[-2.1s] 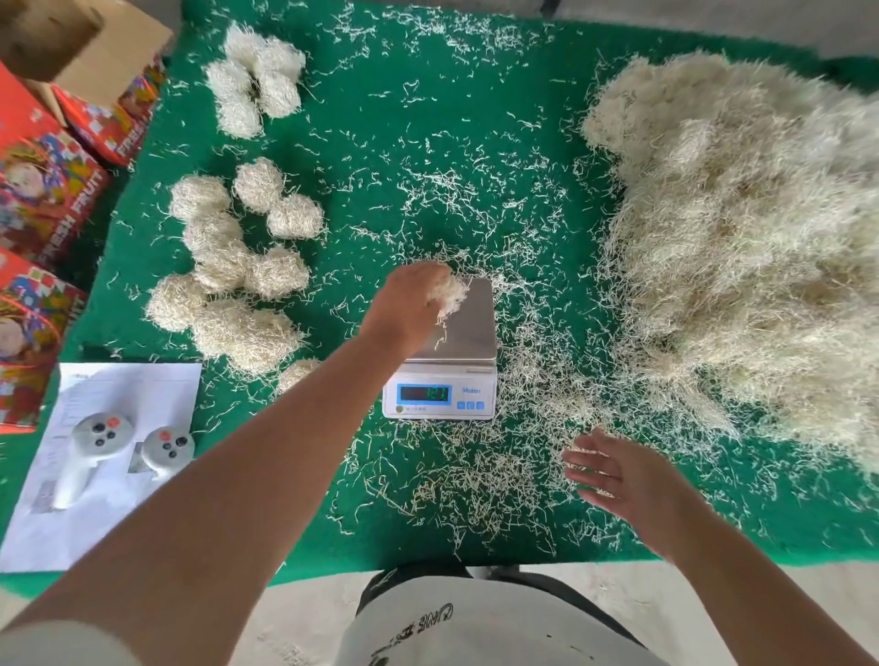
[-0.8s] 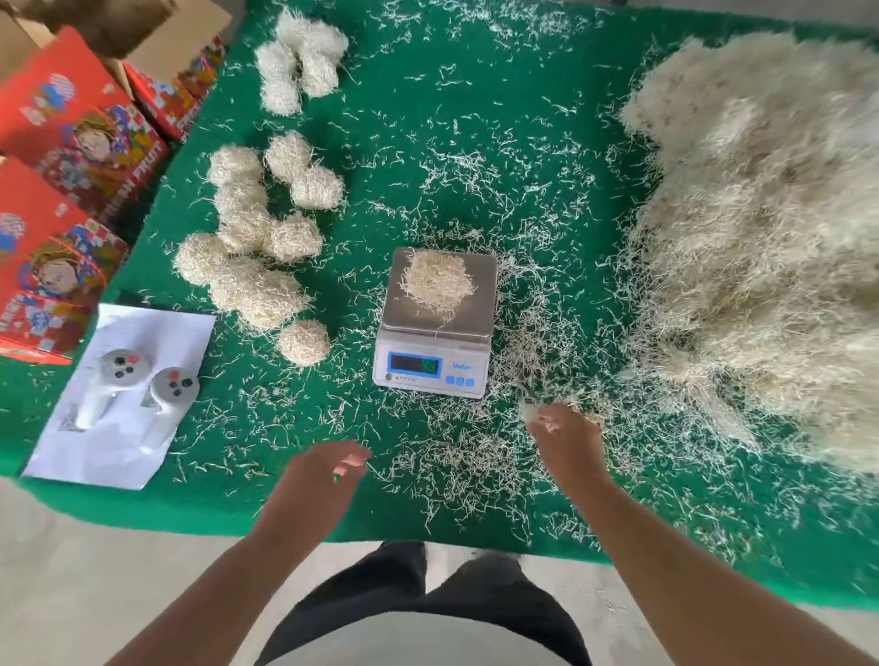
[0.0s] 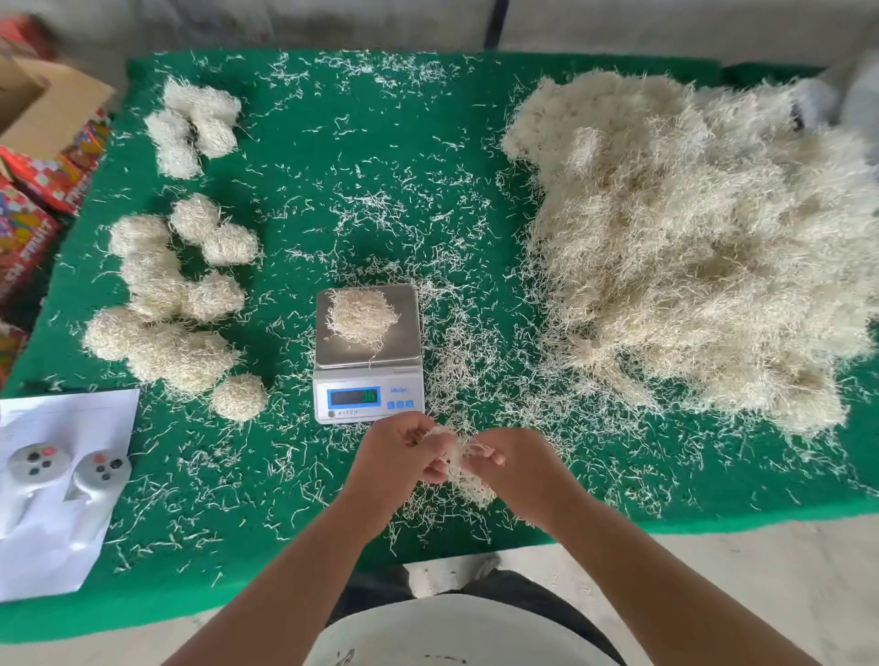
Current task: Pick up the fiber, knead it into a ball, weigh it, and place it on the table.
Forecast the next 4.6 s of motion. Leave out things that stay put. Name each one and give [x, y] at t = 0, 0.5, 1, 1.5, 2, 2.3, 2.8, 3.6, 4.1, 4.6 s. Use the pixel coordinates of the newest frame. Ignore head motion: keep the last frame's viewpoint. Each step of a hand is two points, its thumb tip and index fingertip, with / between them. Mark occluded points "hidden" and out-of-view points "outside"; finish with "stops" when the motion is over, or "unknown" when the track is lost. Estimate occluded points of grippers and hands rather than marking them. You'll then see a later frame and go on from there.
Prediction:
small fiber tuft: [460, 453] [534, 406] [528, 401] [528, 401] [495, 413] [473, 420] [435, 433] [508, 432] hidden hidden
left hand: [446, 442]/[443, 439] [307, 361]/[309, 364] [344, 303]/[337, 293] [285, 384]/[289, 375] [293, 424]/[299, 415] [311, 453]/[323, 447] [436, 450]/[429, 413] [340, 298]/[341, 297] [298, 310]/[301, 301] [257, 356]/[246, 365]
right hand: [465, 457]/[462, 453] [522, 418]/[545, 382] [480, 434]/[499, 406] [460, 421]/[471, 395] [497, 433]/[511, 394] [512, 441]/[510, 406] [443, 434]/[446, 415] [508, 431]/[509, 418] [480, 407]/[492, 385] [455, 397]/[454, 395]

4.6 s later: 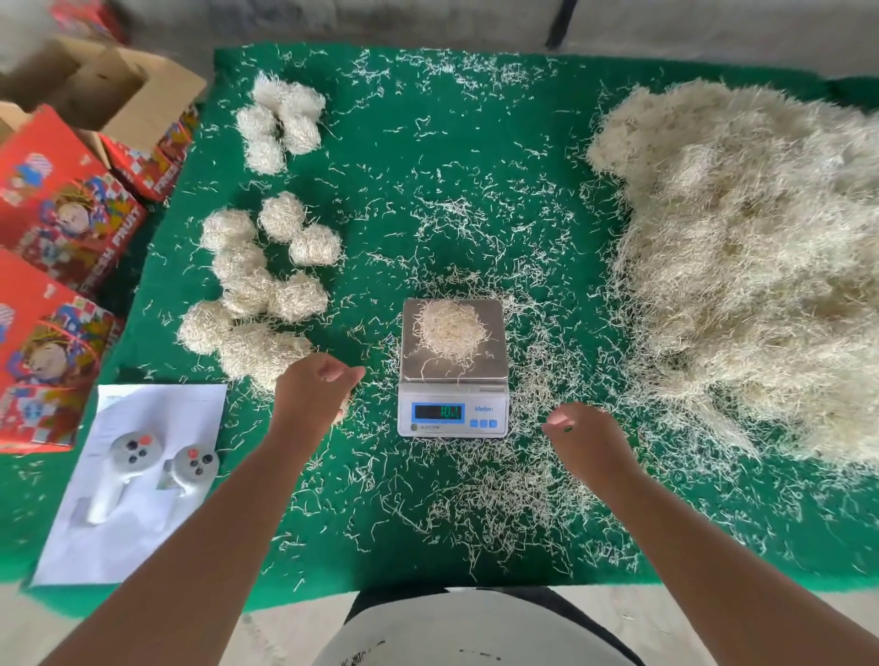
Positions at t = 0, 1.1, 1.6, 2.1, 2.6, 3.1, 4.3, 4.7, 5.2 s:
pale fiber ball: [450, 330] [521, 434] [616, 267] [662, 229] [720, 181] hidden hidden [718, 70] [744, 128]
left hand: [361, 370]/[348, 377] [524, 405]/[540, 406] [635, 229]/[650, 247] outside/[803, 147] [769, 28]/[805, 93] outside outside outside outside
right hand: [553, 426]/[549, 423] [593, 420]/[595, 409] [671, 211]/[610, 277] [748, 185]/[739, 200] outside/[741, 111] outside outside outside outside/[785, 12]

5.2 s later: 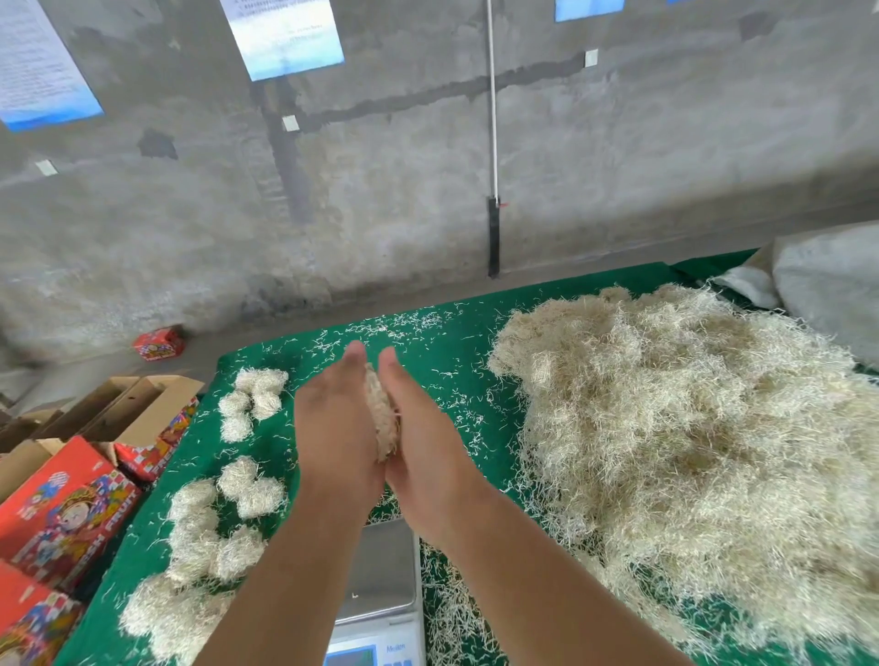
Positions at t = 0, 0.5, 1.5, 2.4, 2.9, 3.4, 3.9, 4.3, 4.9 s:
pale fiber ball: [379, 415] hidden hidden [209, 581] [214, 512] [227, 519] stops
left hand: [357, 344]/[378, 377] [431, 333]/[429, 298] [456, 524]/[451, 489] [199, 591]/[185, 589] [203, 519]/[183, 513] [220, 598]/[216, 581] outside outside [584, 566]/[564, 536]
right hand: [373, 351]/[341, 378] [442, 305]/[411, 355] [458, 511]/[434, 515] unknown

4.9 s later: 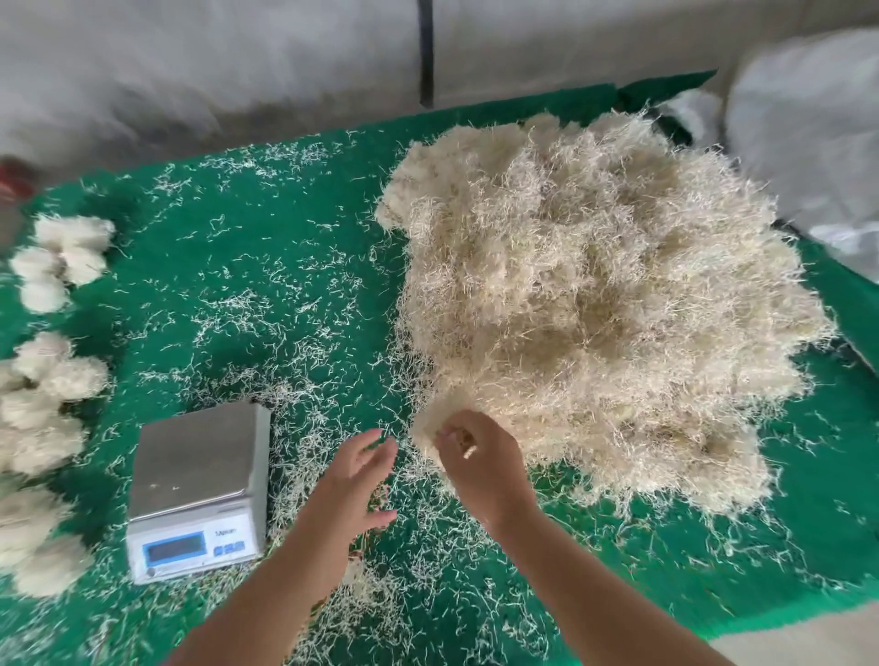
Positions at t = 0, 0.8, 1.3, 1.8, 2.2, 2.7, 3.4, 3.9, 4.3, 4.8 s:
pale fiber ball: [442, 419] [436, 433] [408, 400] [437, 422] [433, 444] [433, 450] [267, 498] [226, 502] [119, 430] outside
left hand: [397, 469]/[389, 430] [472, 488]/[433, 488] [360, 455]/[374, 449] [409, 486]/[440, 420] [402, 486]/[430, 482] [400, 496]/[400, 516] [266, 477]/[266, 485] [210, 445]/[228, 473] outside/[19, 333] outside
right hand: [441, 436]/[438, 440] [473, 398]/[435, 415] [441, 356]/[422, 370] [470, 354]/[452, 368] [457, 392]/[442, 413] [473, 413]/[464, 415] [515, 381]/[526, 397] [439, 498]/[396, 394] [400, 345]/[377, 358] outside

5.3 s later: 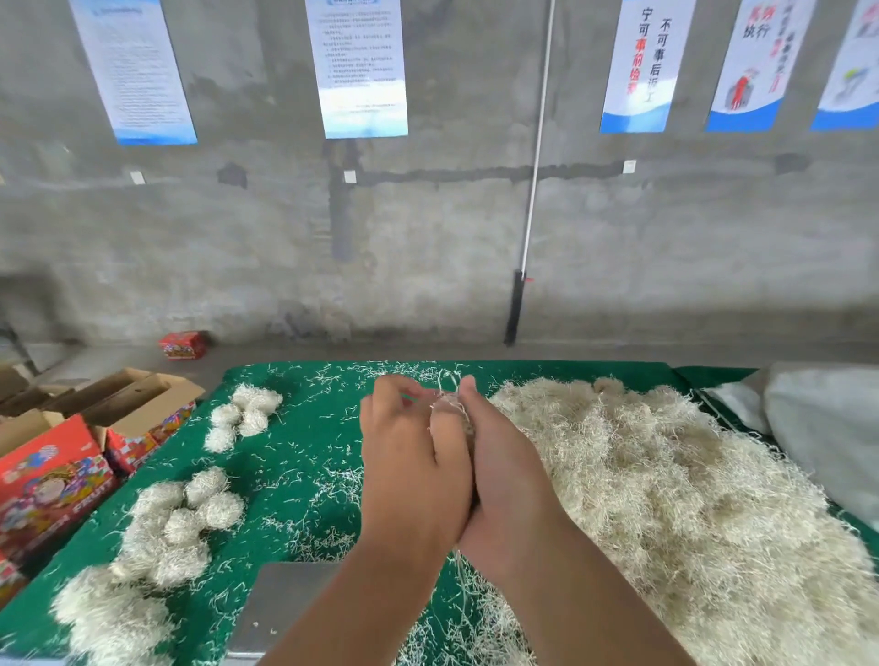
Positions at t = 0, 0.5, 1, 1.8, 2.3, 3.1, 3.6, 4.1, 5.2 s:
pale fiber ball: [450, 415] [471, 471] outside [507, 619] [498, 630] [412, 619] [418, 653] [315, 618] hidden
left hand: [442, 408]/[462, 436] [432, 464]/[443, 482] [425, 605]/[432, 642] [518, 619]/[515, 584] [478, 598]/[467, 593] [415, 623]/[402, 573] [401, 653]/[417, 637] [318, 549]/[334, 570] [317, 550]/[309, 578]
right hand: [461, 379]/[411, 406] [482, 423]/[487, 481] [447, 605]/[466, 585] [512, 629]/[515, 577] [560, 613]/[542, 578] [533, 647]/[527, 536] [471, 644]/[459, 643] [385, 552]/[408, 517] unknown

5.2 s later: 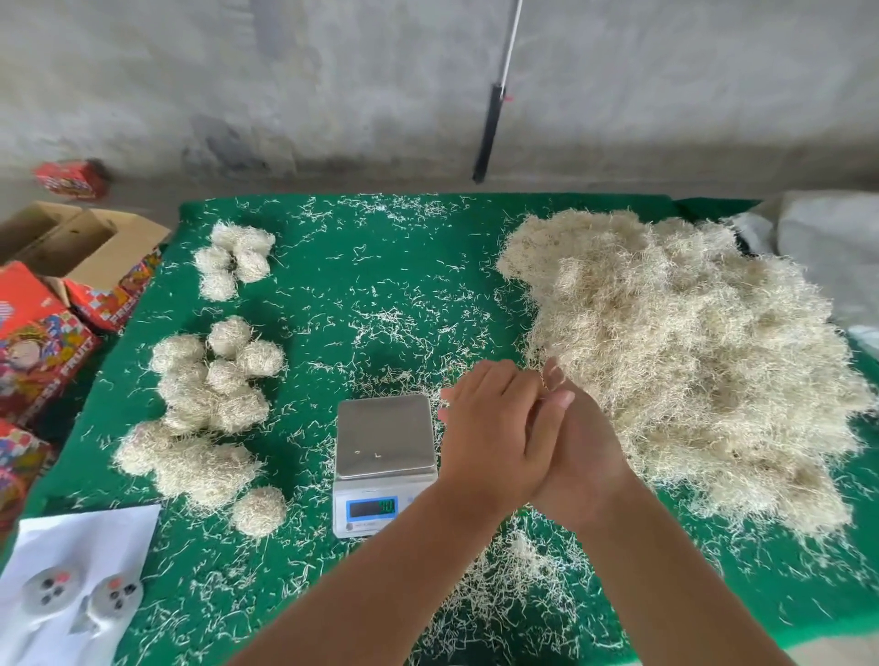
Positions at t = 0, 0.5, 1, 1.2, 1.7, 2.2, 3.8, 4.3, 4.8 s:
pale fiber ball: hidden [409, 493] [389, 424] [391, 428] [378, 423] stops
left hand: [550, 379]/[529, 407] [380, 442]/[400, 414] [308, 522]/[317, 520] [315, 580]/[305, 544] stops

